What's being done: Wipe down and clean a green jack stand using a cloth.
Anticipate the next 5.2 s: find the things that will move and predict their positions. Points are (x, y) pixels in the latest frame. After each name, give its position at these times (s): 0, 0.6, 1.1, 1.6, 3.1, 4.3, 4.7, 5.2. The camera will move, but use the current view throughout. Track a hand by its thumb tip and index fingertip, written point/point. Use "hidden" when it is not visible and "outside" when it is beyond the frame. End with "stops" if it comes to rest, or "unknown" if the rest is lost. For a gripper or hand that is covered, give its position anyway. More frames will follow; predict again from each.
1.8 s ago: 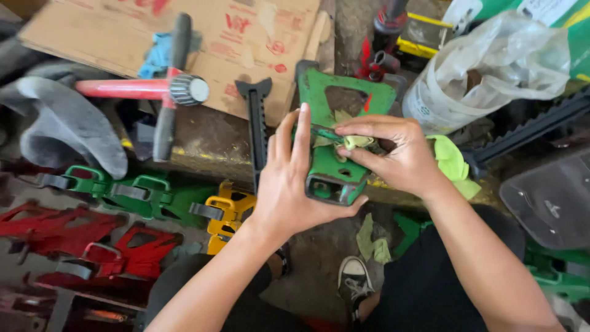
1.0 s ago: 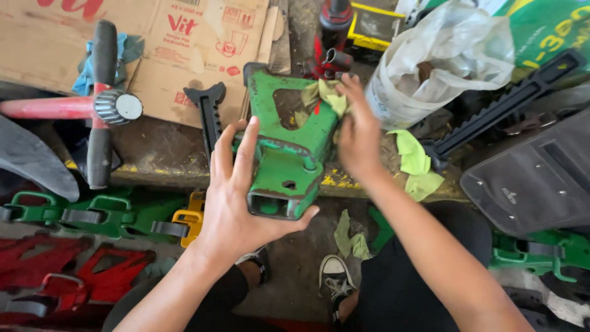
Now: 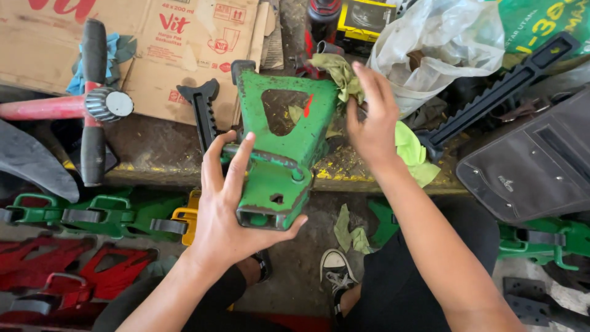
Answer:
green jack stand: (281, 148) (280, 142) (284, 116) (282, 114) (281, 120) (276, 119) (274, 122) (274, 124)
pale green wiping cloth: (339, 76) (313, 111) (324, 141) (328, 123) (334, 123) (306, 82) (327, 70) (317, 69)
left hand: (300, 221)/(249, 134) (301, 214)/(247, 120) (306, 169)/(259, 88) (303, 156)/(254, 83) (302, 177)/(258, 95) (304, 183)/(255, 96) stops
right hand: (354, 98)/(352, 69) (335, 157)/(324, 117) (325, 160)/(324, 135) (332, 148)/(328, 123) (326, 141)/(331, 131) (337, 113)/(316, 92) (341, 90)/(336, 77) (347, 96)/(331, 73)

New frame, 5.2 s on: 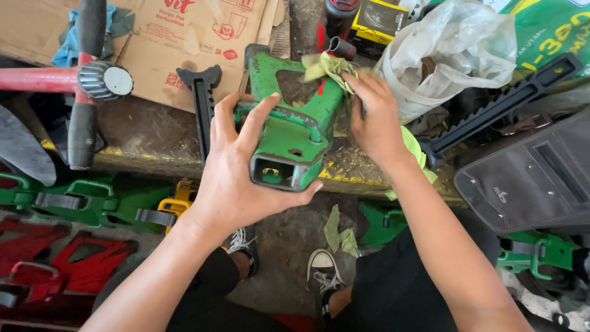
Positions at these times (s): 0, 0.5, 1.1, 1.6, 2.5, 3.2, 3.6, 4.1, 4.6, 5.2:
green jack stand: (291, 122) (293, 121) (293, 123) (294, 122) (295, 124) (298, 127) (292, 128) (291, 132) (284, 140) (277, 140)
pale green wiping cloth: (330, 69) (318, 81) (334, 77) (336, 91) (331, 91) (322, 105) (341, 81) (349, 71) (316, 74) (244, 48)
left hand: (314, 190)/(275, 95) (313, 191)/(275, 95) (314, 193)/(275, 96) (314, 193)/(275, 98) (314, 196)/(280, 100) (313, 199)/(276, 104) (312, 198)/(273, 107) (309, 211)/(270, 118) (304, 223)/(266, 133) (307, 218)/(267, 130)
right hand: (357, 100)/(345, 74) (342, 110)/(336, 89) (357, 100)/(349, 78) (357, 99)/(352, 88) (342, 109)/(333, 96) (338, 139)/(323, 123) (359, 97)/(352, 72) (367, 87)/(362, 64) (335, 86)/(323, 63) (243, 49)/(243, 31)

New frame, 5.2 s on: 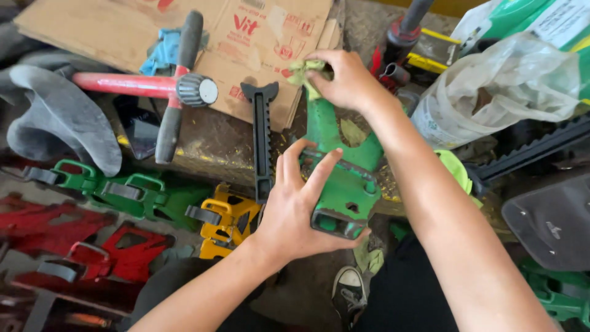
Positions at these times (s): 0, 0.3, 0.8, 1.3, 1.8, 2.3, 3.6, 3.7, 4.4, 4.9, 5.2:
green jack stand: (343, 159) (344, 158) (347, 163) (346, 155) (347, 153) (352, 148) (349, 142) (351, 140) (350, 145) (349, 139) (350, 138)
pale green wiping cloth: (306, 74) (311, 70) (310, 99) (349, 156) (381, 115) (342, 101) (317, 112) (313, 108) (306, 119) (303, 135) (314, 135)
left hand: (362, 233)/(337, 149) (362, 234)/(340, 147) (361, 237)/(338, 148) (363, 236)/(338, 140) (364, 223)/(339, 132) (371, 219)/(334, 112) (312, 118)/(309, 111) (306, 111)/(302, 108) (289, 112)/(304, 124) (300, 99)/(307, 120) (312, 103)/(304, 133)
right hand: (306, 75)/(307, 59) (307, 69)/(313, 59) (316, 107)/(308, 86) (370, 162)/(352, 156) (383, 101)/(399, 85) (336, 103)/(332, 86) (343, 146)/(344, 126) (346, 142)/(346, 121) (344, 151)/(345, 127) (348, 140)/(354, 124) (349, 138)/(354, 124)

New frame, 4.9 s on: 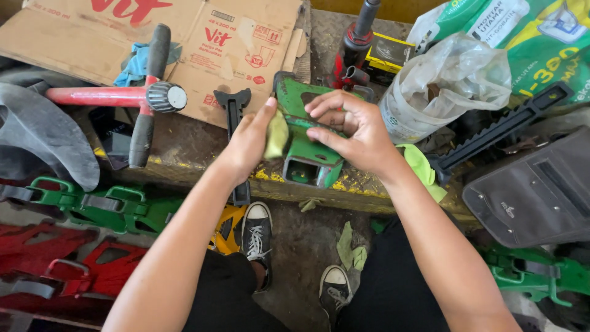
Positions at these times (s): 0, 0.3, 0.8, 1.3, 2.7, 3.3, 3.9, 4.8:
pale green wiping cloth: (276, 134) (284, 132) (302, 116) (294, 111) (264, 77) (263, 86) (262, 100) (273, 89)
left hand: (269, 100)/(279, 120) (279, 102)/(275, 131) (318, 116)/(308, 127) (294, 80)/(297, 105) (270, 89)/(256, 79) (265, 95)/(265, 85) (256, 107)/(255, 98) (273, 96)/(271, 93)
right hand: (312, 133)/(315, 118) (312, 131)/(315, 118) (354, 111)/(323, 122) (306, 158)/(305, 130) (302, 184)/(303, 153) (303, 183)/(303, 153) (306, 185)/(305, 152) (304, 202)/(301, 167)

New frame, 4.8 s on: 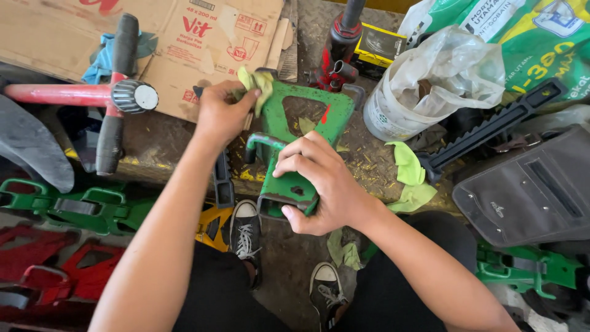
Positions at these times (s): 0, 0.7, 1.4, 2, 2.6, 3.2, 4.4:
pale green wiping cloth: (256, 85) (258, 64) (266, 117) (267, 121) (250, 148) hidden (267, 117)
left hand: (257, 92)/(255, 89) (260, 74)/(252, 68) (257, 126)/(265, 117) (262, 138)/(262, 126) (251, 156)/(249, 145) (251, 154)/(253, 143) (277, 115)/(271, 102)
right hand: (288, 212)/(283, 174) (286, 229)/(282, 195) (292, 196)/(288, 161) (290, 201)/(280, 154) (291, 189)/(283, 153) (291, 187)/(285, 150) (292, 185)/(286, 110)

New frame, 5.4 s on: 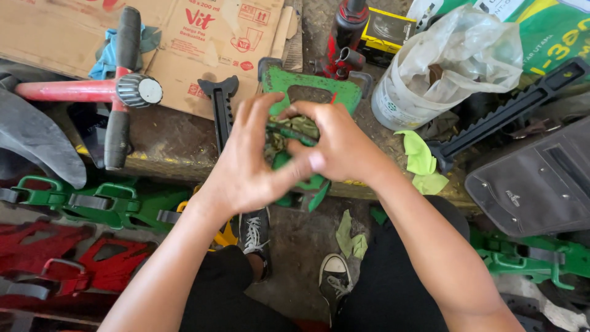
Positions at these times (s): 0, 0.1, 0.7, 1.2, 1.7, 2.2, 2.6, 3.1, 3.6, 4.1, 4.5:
pale green wiping cloth: (290, 131) (295, 125) (303, 129) (353, 113) (323, 86) (315, 100) (365, 58) (335, 106) (349, 84) (343, 75) (353, 65)
left hand: (320, 165)/(273, 92) (324, 199)/(274, 92) (324, 190)/(271, 91) (325, 180)/(267, 87) (326, 181)/(291, 105) (326, 185)/(285, 110) (328, 182)/(286, 105) (326, 184)/(286, 108) (325, 189)/(289, 116) (318, 219)/(288, 123) (316, 219)/(287, 131)
right hand: (293, 147)/(280, 128) (288, 138)/(285, 109) (290, 142)/(284, 101) (358, 84)/(350, 95) (343, 95)/(341, 80) (328, 120)/(318, 88) (368, 76)/(374, 62) (349, 135)/(344, 112) (361, 111)/(352, 86) (352, 85)/(351, 72) (359, 63)/(365, 63)

